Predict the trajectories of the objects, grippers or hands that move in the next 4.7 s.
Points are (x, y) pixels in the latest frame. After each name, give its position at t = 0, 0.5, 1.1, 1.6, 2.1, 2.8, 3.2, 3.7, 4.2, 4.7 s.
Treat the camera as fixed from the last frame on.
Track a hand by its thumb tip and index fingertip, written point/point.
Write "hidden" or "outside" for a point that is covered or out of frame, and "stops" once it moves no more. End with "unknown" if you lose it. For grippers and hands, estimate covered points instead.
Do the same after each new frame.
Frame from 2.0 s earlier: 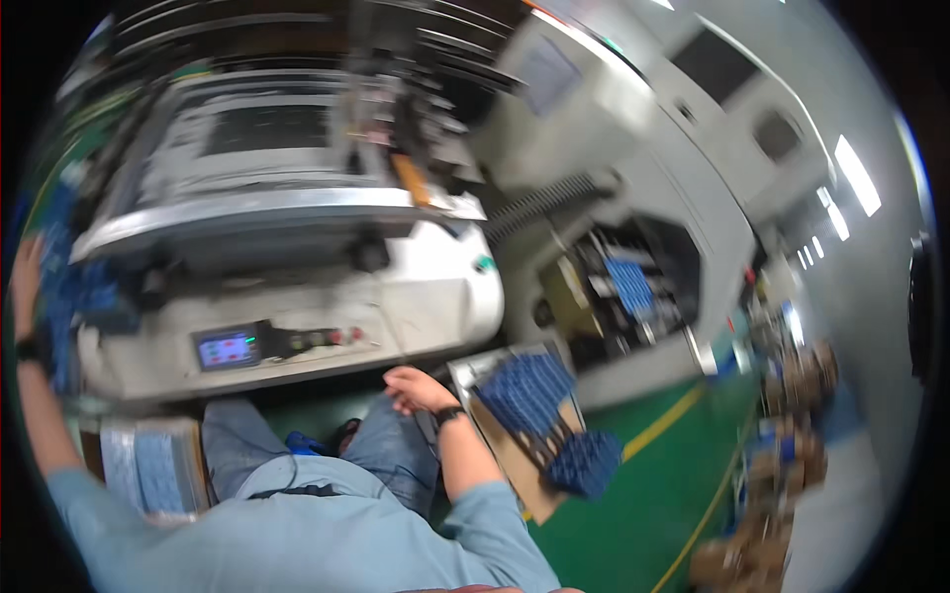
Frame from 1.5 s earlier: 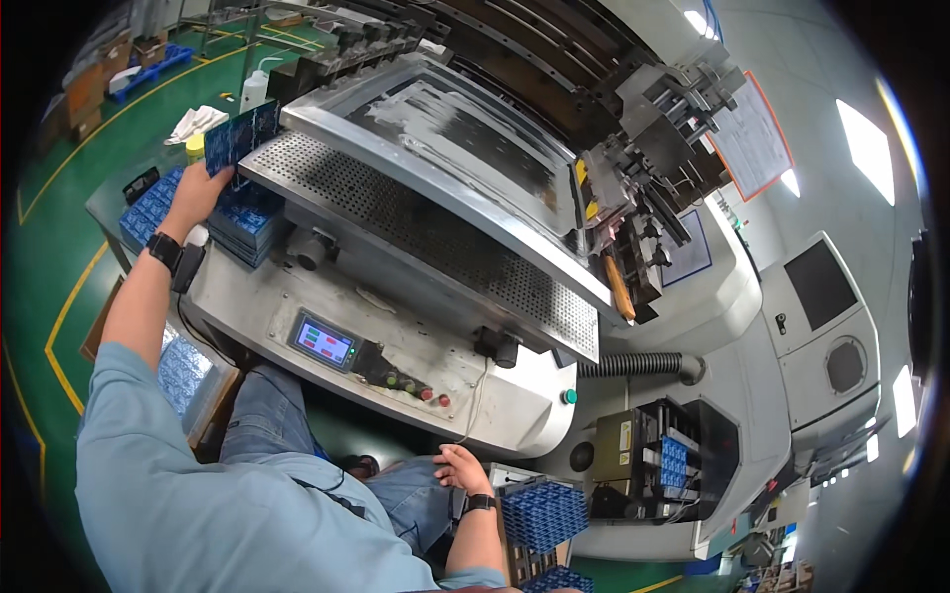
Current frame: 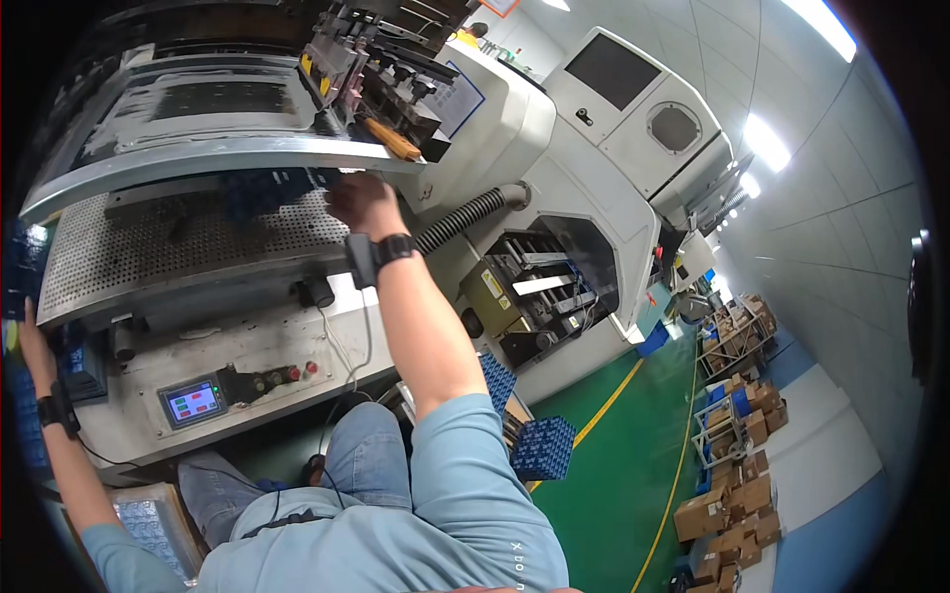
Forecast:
blue circuit board: (24, 267) hidden (100, 215) (229, 177) (220, 178) (218, 180) (221, 179) (223, 179) (210, 181) hidden
blue circuit board: (276, 191) (374, 227) stops
right hand: (349, 172)/(341, 176) (438, 235)/(429, 240) (419, 202)/(424, 191) (267, 206)/(267, 186) (267, 214)/(263, 190) (264, 216)/(261, 193) (266, 217)/(261, 193) (266, 228)/(264, 202) (393, 300)/(400, 287) (399, 286)/(405, 278)

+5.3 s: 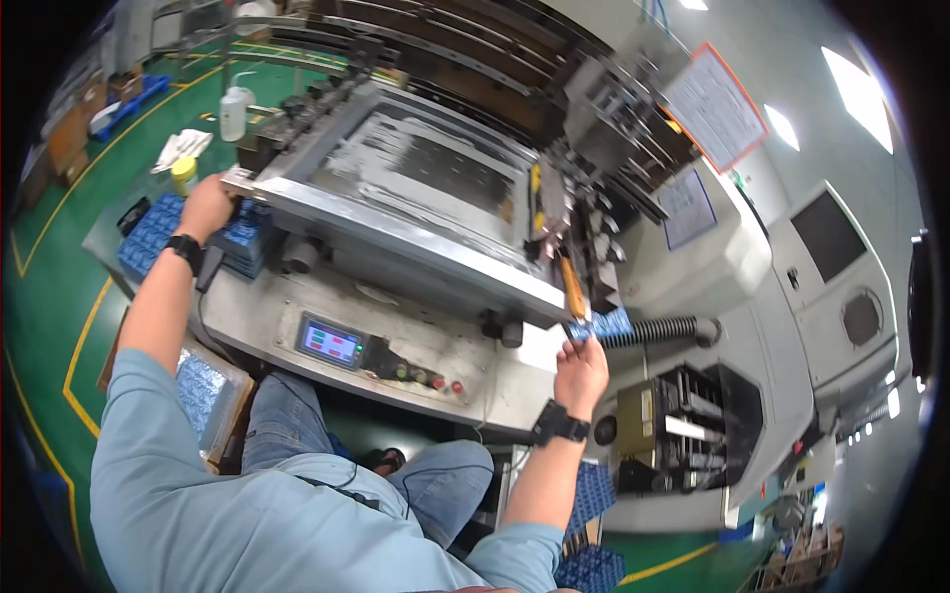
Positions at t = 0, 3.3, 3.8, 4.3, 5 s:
blue circuit board: hidden (575, 493) (587, 498) (714, 486) (692, 421)
right hand: (594, 337)/(586, 339) (593, 531)/(585, 535) (600, 534)/(593, 539) (705, 521)/(698, 520) (687, 447)/(682, 447)

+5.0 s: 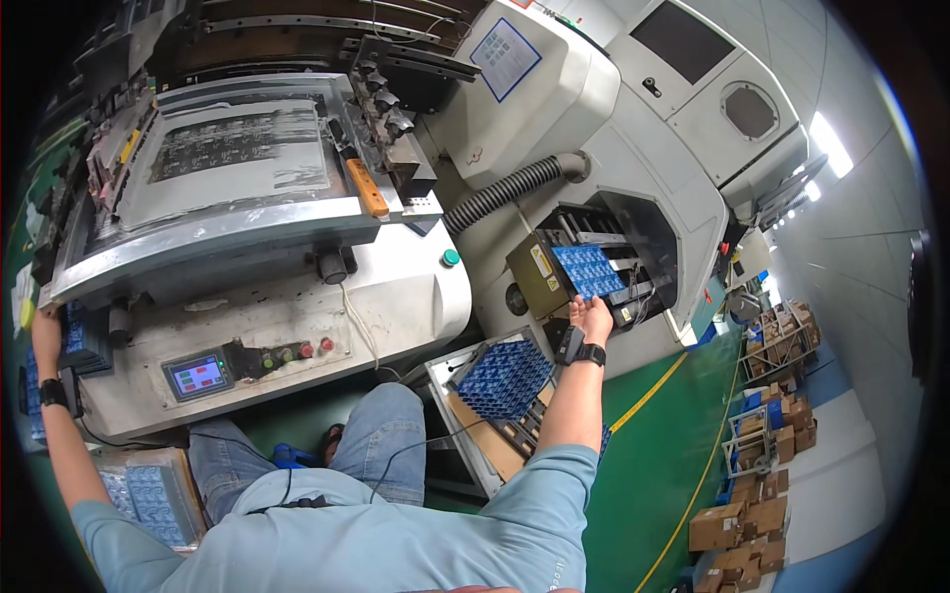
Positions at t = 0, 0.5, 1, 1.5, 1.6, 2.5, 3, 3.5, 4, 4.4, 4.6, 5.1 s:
blue circuit board: hidden hidden hidden (237, 150) (237, 150) (260, 140) (413, 202) stops
blue circuit board: hidden hidden hidden (71, 337) (71, 337) (71, 337) (71, 337) (71, 337) (58, 342) (51, 347) (50, 345) hidden
left hand: (52, 306)/(52, 302) (53, 306)/(53, 297) (60, 304)/(58, 294) (63, 297)/(59, 283) (59, 298)/(54, 285) (60, 302)/(55, 290) (59, 300)/(52, 287) (59, 318)/(50, 323) (40, 324)/(43, 327) (46, 325)/(41, 320) (48, 328)/(45, 323) unknown
right hand: (595, 295)/(589, 297) (594, 296)/(587, 297) (610, 297)/(601, 292) (487, 208)/(485, 203) (422, 184)/(422, 178) (350, 136)/(348, 150) (486, 211)/(477, 218) (501, 209)/(499, 203) (359, 243)/(361, 223) (275, 195)/(276, 180) (276, 164)/(280, 148) (280, 164)/(287, 151)

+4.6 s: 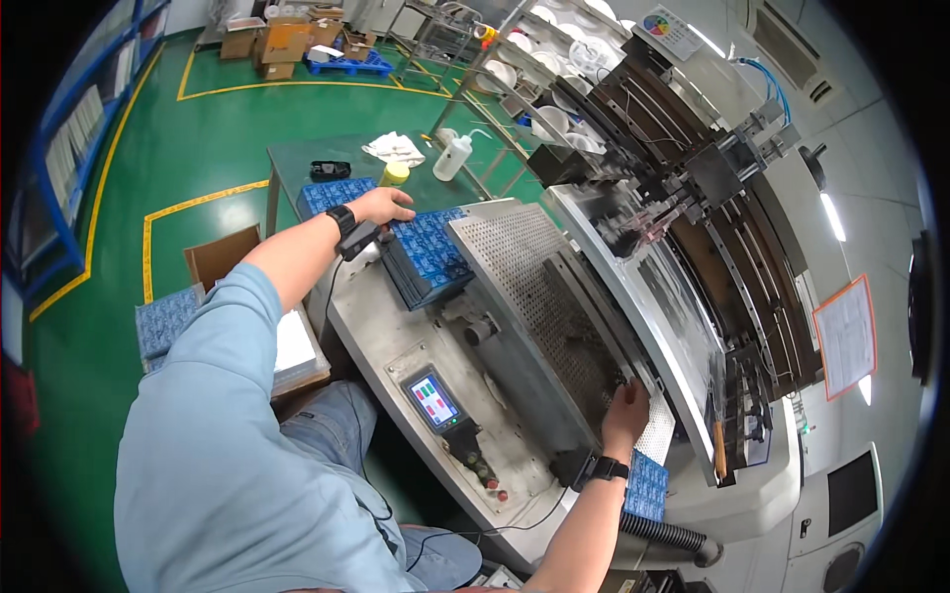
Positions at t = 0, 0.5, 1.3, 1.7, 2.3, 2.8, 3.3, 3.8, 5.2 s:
blue circuit board: (433, 242) (461, 208) (497, 181) (624, 345) (615, 343) (611, 341) (614, 341) (614, 338) hidden
left hand: (412, 219)/(408, 210) (434, 176)/(434, 159) (444, 161)/(441, 161) (595, 290)/(594, 283) (571, 336)/(575, 315) (570, 344)/(578, 321) (576, 361)/(591, 327) (580, 362)/(589, 327) (455, 228)/(466, 219)
right hand: (622, 389)/(629, 382) (619, 390)/(627, 387) (622, 396)/(627, 389) (626, 396)/(631, 388) (614, 392)/(623, 383) (614, 394)/(622, 384) (615, 396)/(621, 385) (617, 397)/(622, 385) (602, 537)/(606, 543)

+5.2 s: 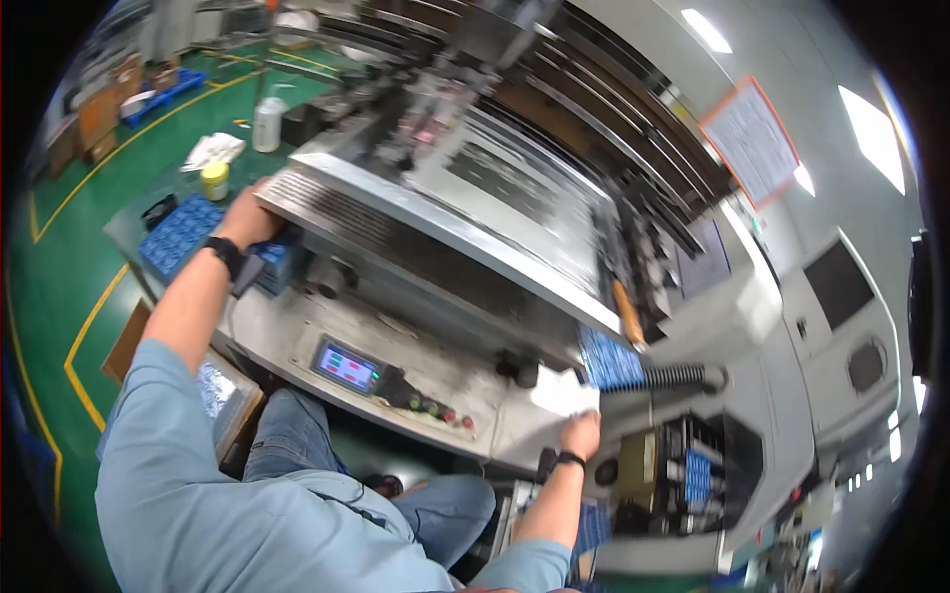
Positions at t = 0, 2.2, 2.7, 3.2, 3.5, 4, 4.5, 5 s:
blue circuit board: (610, 359) outside outside outside hidden hidden hidden hidden
blue circuit board: (273, 252) (273, 252) (273, 252) (273, 252) (273, 252) (273, 252) (230, 187) (223, 116)
right hand: (576, 413)/(583, 417) outside outside outside (528, 507)/(534, 497) (461, 476)/(458, 470) (465, 473)/(463, 467) (471, 476)/(468, 470)

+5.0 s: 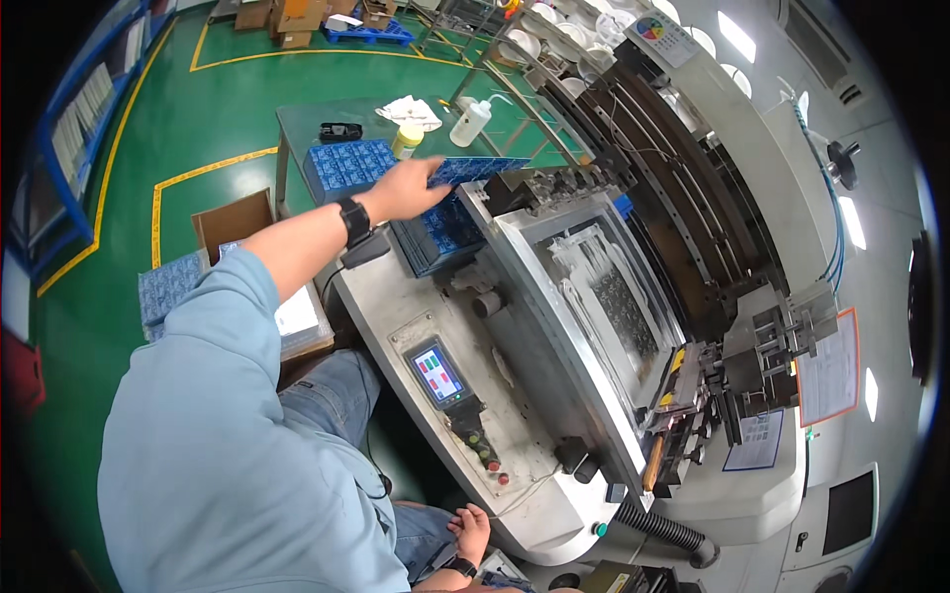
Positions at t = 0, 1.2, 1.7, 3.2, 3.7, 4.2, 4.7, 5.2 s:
blue circuit board: hidden (595, 339) (597, 342) (611, 472) stops
blue circuit board: (475, 170) (461, 182) (465, 186) (597, 350) (588, 338) stops
left hand: (451, 182)/(453, 163) (451, 203)/(456, 198) (454, 205)/(458, 201) (581, 318)/(583, 322) (557, 335)/(563, 318) (554, 340)/(564, 319) (555, 347)/(567, 322) (556, 357)/(570, 328)
right hand: (465, 511)/(466, 505) (606, 400)/(609, 404) (615, 390)/(606, 400) (600, 397)/(614, 388) (586, 394)/(600, 384) stops

